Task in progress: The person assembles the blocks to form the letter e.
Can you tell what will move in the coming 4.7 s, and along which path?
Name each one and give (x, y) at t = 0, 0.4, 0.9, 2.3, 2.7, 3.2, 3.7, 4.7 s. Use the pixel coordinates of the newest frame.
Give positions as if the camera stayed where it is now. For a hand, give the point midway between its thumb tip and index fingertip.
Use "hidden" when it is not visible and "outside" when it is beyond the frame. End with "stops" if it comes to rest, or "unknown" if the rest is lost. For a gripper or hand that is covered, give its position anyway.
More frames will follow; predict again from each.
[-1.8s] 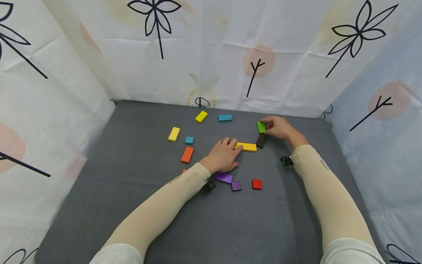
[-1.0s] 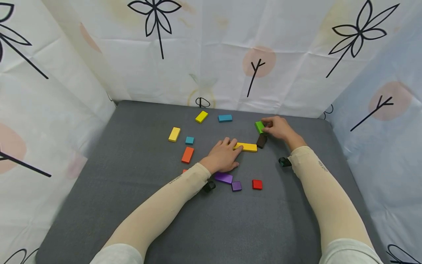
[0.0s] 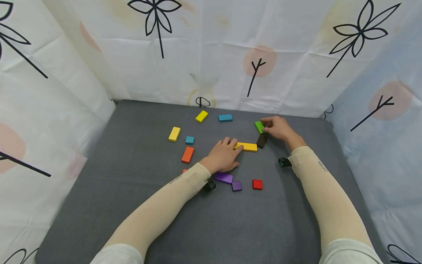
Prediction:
left hand: (240, 156) (241, 156) (241, 156) (241, 155) (240, 155) (241, 145) (230, 124) (226, 117)
right hand: (261, 124) (261, 124) (261, 124) (260, 124) (264, 121) (266, 130) (244, 142) (232, 152)

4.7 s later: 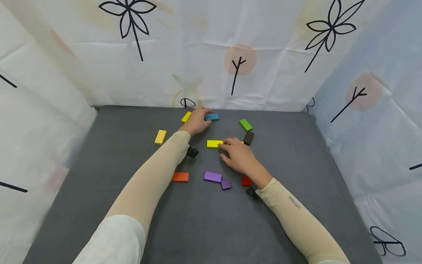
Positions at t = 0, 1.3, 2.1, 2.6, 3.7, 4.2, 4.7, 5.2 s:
blue rectangular block: (212, 117) (216, 117) (226, 118) (229, 119) stops
left hand: (211, 117) (213, 115) (223, 117) (227, 118) stops
right hand: (218, 151) (219, 151) (219, 151) (220, 151) (220, 151) (220, 151) (225, 142) (249, 125)

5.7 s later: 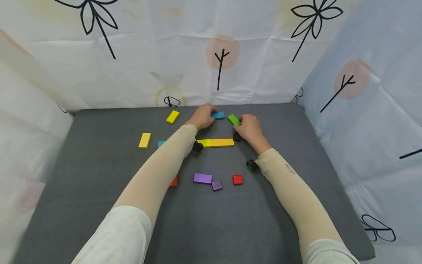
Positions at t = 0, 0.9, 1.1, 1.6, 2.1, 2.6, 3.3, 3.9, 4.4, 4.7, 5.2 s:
left hand: (214, 115) (214, 116) (214, 116) (213, 116) (214, 115) (206, 109) (170, 101) (169, 110) (171, 114) (171, 115) (175, 113)
right hand: (235, 122) (233, 122) (233, 122) (233, 123) (232, 121) (238, 117) (217, 137) (208, 148) stops

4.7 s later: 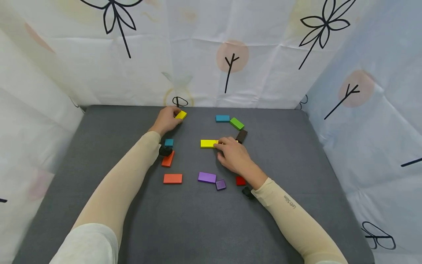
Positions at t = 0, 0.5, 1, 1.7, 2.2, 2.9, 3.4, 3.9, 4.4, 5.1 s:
bright yellow rectangular block: (181, 116) (185, 115) (194, 114) (206, 117) (209, 119) stops
left hand: (179, 115) (183, 113) (192, 113) (205, 116) (208, 118) (208, 119) (209, 120) (208, 119) (197, 115) (154, 119)

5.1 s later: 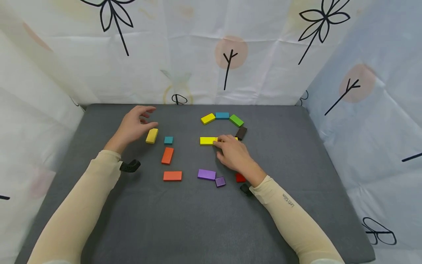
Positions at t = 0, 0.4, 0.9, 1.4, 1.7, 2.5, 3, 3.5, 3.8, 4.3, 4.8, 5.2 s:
pale yellow rectangular block: (152, 136) (152, 136) (152, 136) (152, 136) (151, 136) (152, 135) (152, 135) (158, 128) (165, 125) (178, 124) (187, 124) (190, 125)
left hand: (153, 117) (147, 129) (150, 135) (151, 135) (151, 135) (150, 135) (150, 134) (156, 128) (164, 124) (178, 123) (187, 123) (191, 124)

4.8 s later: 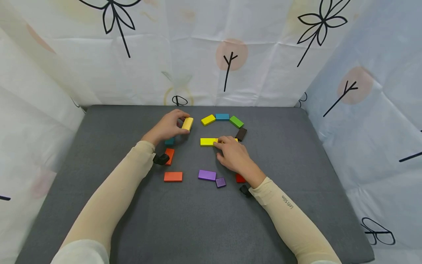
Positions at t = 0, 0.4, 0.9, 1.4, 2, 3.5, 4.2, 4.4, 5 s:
pale yellow rectangular block: (187, 125) (191, 126) (194, 128) (196, 129) (197, 130) (198, 132) (196, 132) stops
left hand: (187, 124) (191, 125) (194, 128) (197, 129) (198, 129) (204, 122) (200, 122) (199, 121) (196, 121)
right hand: (214, 148) (214, 148) (214, 149) (214, 148) (214, 148) (238, 123) (236, 123) (235, 121) (218, 116)

